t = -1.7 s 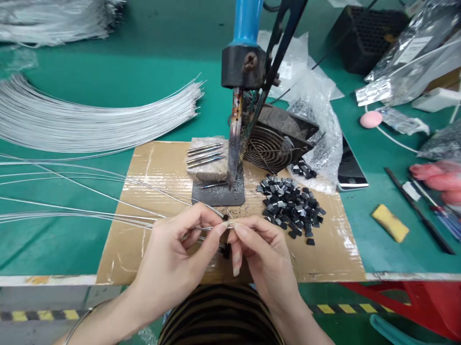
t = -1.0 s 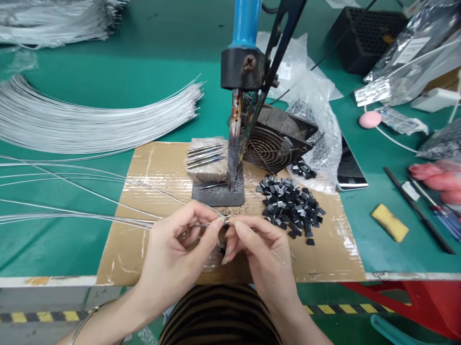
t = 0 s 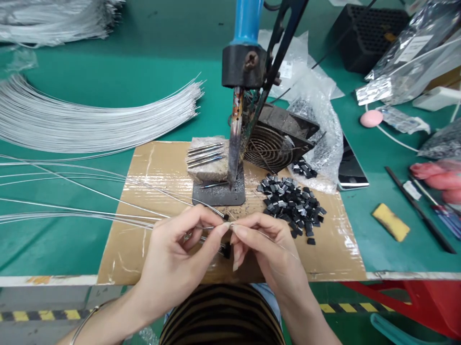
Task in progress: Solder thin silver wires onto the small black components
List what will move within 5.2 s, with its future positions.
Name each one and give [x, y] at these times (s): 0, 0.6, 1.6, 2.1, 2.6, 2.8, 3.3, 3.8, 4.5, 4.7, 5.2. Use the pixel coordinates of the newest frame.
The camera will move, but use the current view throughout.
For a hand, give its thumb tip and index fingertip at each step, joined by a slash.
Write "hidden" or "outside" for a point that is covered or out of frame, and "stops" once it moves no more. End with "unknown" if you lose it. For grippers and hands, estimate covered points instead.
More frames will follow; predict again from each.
small bunch of thin silver wires: [112, 215] [113, 215] [117, 217] [120, 213] [124, 210] [125, 208] [125, 208] [124, 199] [124, 189] stops
small black component: hidden hidden [265, 201] [256, 219] [240, 220] [237, 221] [239, 220] [236, 207] [234, 190] [233, 188] [234, 187]
length of solder wire: [276, 245] [275, 245] [293, 245] [296, 235] [282, 236] [279, 237] [278, 240] [273, 238] [271, 228] stops
left hand: [226, 227]/[224, 234] [222, 226]/[223, 231] [221, 221]/[222, 222] [221, 221]/[218, 223] [230, 223]/[226, 228] [231, 224]/[228, 229] [230, 221]/[228, 227] [229, 208]/[225, 212] [227, 191]/[222, 195] [226, 190]/[222, 192] [227, 189]/[223, 190]
right hand: [236, 228]/[234, 234] [239, 223]/[233, 227] [268, 202]/[267, 201] [255, 213]/[256, 212] [244, 216]/[242, 216] [242, 218]/[240, 218] [248, 214]/[239, 213] [263, 216]/[261, 229] [246, 205]/[253, 216] [246, 204]/[254, 214] [247, 203]/[253, 211]

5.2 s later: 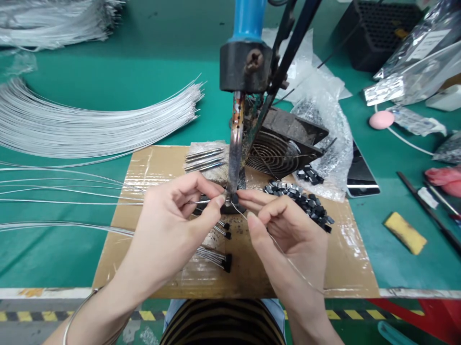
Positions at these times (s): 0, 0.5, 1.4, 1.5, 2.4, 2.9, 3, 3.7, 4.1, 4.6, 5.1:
small bunch of thin silver wires: [112, 203] [109, 203] [109, 203] [109, 203] [105, 203] [104, 203] [103, 203] [102, 203] [101, 204] [99, 203] [97, 204]
length of solder wire: [278, 248] [277, 249] [275, 252] [275, 252] [273, 253] [273, 253] [273, 254] [271, 257] [268, 258] [266, 260] [263, 262]
right hand: [249, 217]/[255, 228] [247, 218]/[254, 229] [246, 219]/[252, 230] [245, 219]/[251, 230] [245, 219]/[251, 230] [245, 218]/[250, 228] [244, 217]/[250, 228] [244, 220]/[247, 230] [243, 223]/[246, 229] [240, 223]/[243, 227] [241, 223]/[242, 226]

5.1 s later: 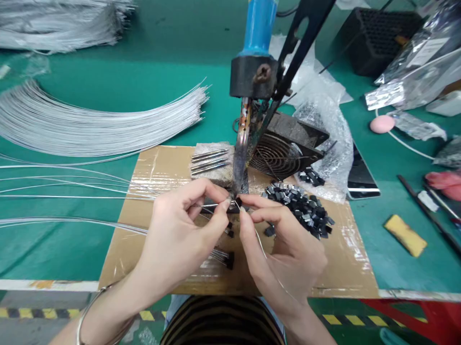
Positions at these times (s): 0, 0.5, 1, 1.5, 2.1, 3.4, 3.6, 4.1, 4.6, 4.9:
small bunch of thin silver wires: [112, 198] [113, 198] [113, 201] [111, 208] [111, 208] [116, 214] [113, 209] stops
small black component: [238, 201] [238, 201] [237, 204] [230, 216] [231, 224] [229, 227] [226, 245] stops
length of solder wire: [266, 257] [267, 257] [281, 250] [340, 262] hidden hidden hidden hidden hidden hidden
small bunch of thin silver wires: hidden hidden hidden hidden hidden hidden hidden hidden [57, 159] [41, 171]
left hand: [228, 203]/[229, 207] [230, 204]/[229, 207] [232, 204]/[226, 208] [220, 216]/[214, 220] [217, 224]/[217, 229] [212, 239]/[223, 242] [211, 244]/[223, 244] [169, 147]/[168, 146] [153, 134]/[157, 135] [152, 148]/[153, 154]
right hand: [245, 220]/[246, 223] [244, 220]/[246, 223] [258, 213]/[263, 215] [342, 228]/[292, 219] [323, 232]/[285, 225] [316, 230]/[284, 226] [313, 229]/[282, 227] stops

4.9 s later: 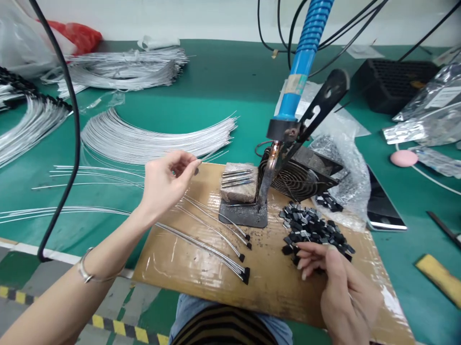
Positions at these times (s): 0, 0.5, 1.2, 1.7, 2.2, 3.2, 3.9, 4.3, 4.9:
length of solder wire: hidden [304, 274] [290, 268] [301, 270] [300, 272] [298, 268] [298, 264] [301, 261] [296, 264]
small bunch of thin silver wires: [133, 172] [165, 202] [167, 205] [175, 206] [174, 209] [173, 214] stops
left hand: [198, 163]/[197, 167] [234, 238]/[224, 248] [253, 246]/[254, 249] [259, 238]/[252, 249] [255, 237]/[251, 247] [259, 236]/[253, 247] [257, 234]/[250, 244] [254, 234]/[250, 243] [255, 231]/[252, 239]
right hand: [328, 249]/[302, 247] [271, 250]/[266, 263] [265, 248]/[264, 257] [271, 240]/[261, 239] [265, 243]/[259, 242] [264, 240]/[258, 241] [264, 236]/[258, 240] [264, 235]/[258, 241] [264, 238]/[258, 237]

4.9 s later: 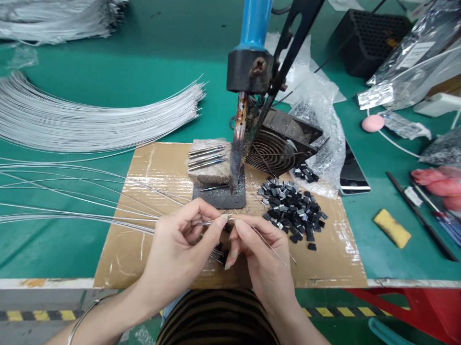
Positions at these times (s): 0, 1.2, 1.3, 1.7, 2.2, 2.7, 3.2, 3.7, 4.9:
length of solder wire: [272, 247] [270, 241] [271, 242] [275, 243] [291, 251] [294, 250] [299, 245] [282, 246] [274, 244]
small bunch of thin silver wires: [112, 216] [112, 216] [112, 216] [113, 218] [115, 220] [118, 220] [120, 218] [122, 213] [123, 198]
small black component: hidden hidden hidden hidden hidden [265, 202] [256, 216] [237, 222] [236, 200]
left hand: [228, 218]/[225, 227] [229, 223]/[226, 230] [228, 222]/[226, 229] [226, 222]/[224, 229] [224, 218]/[224, 222] [224, 219]/[224, 223] [224, 219]/[222, 224] [230, 223]/[230, 228] [228, 203]/[225, 207]
right hand: [238, 224]/[232, 223] [239, 225]/[234, 230] [240, 223]/[233, 228] [238, 222]/[233, 226] [257, 217]/[250, 211] [268, 203]/[268, 202] [259, 210]/[255, 209] [240, 218]/[237, 216] [253, 216]/[255, 226]

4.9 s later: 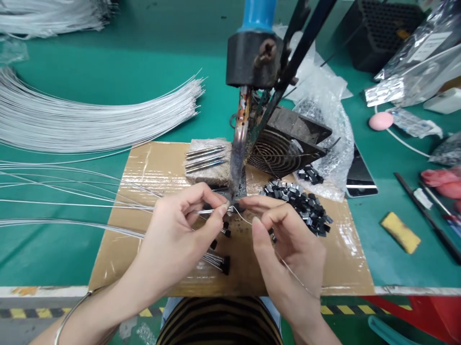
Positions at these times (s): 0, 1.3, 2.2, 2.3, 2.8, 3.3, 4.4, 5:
small bunch of thin silver wires: [112, 206] [109, 198] [106, 198] [106, 198] [103, 199] [102, 198] stops
left hand: [228, 209]/[225, 213] [226, 199]/[226, 202] [225, 199]/[224, 203] [225, 199]/[225, 203] [227, 200]/[226, 203] [225, 200]/[226, 204] stops
right hand: [255, 223]/[258, 235] [251, 217]/[257, 231] [249, 216]/[256, 230] [249, 217]/[254, 231] stops

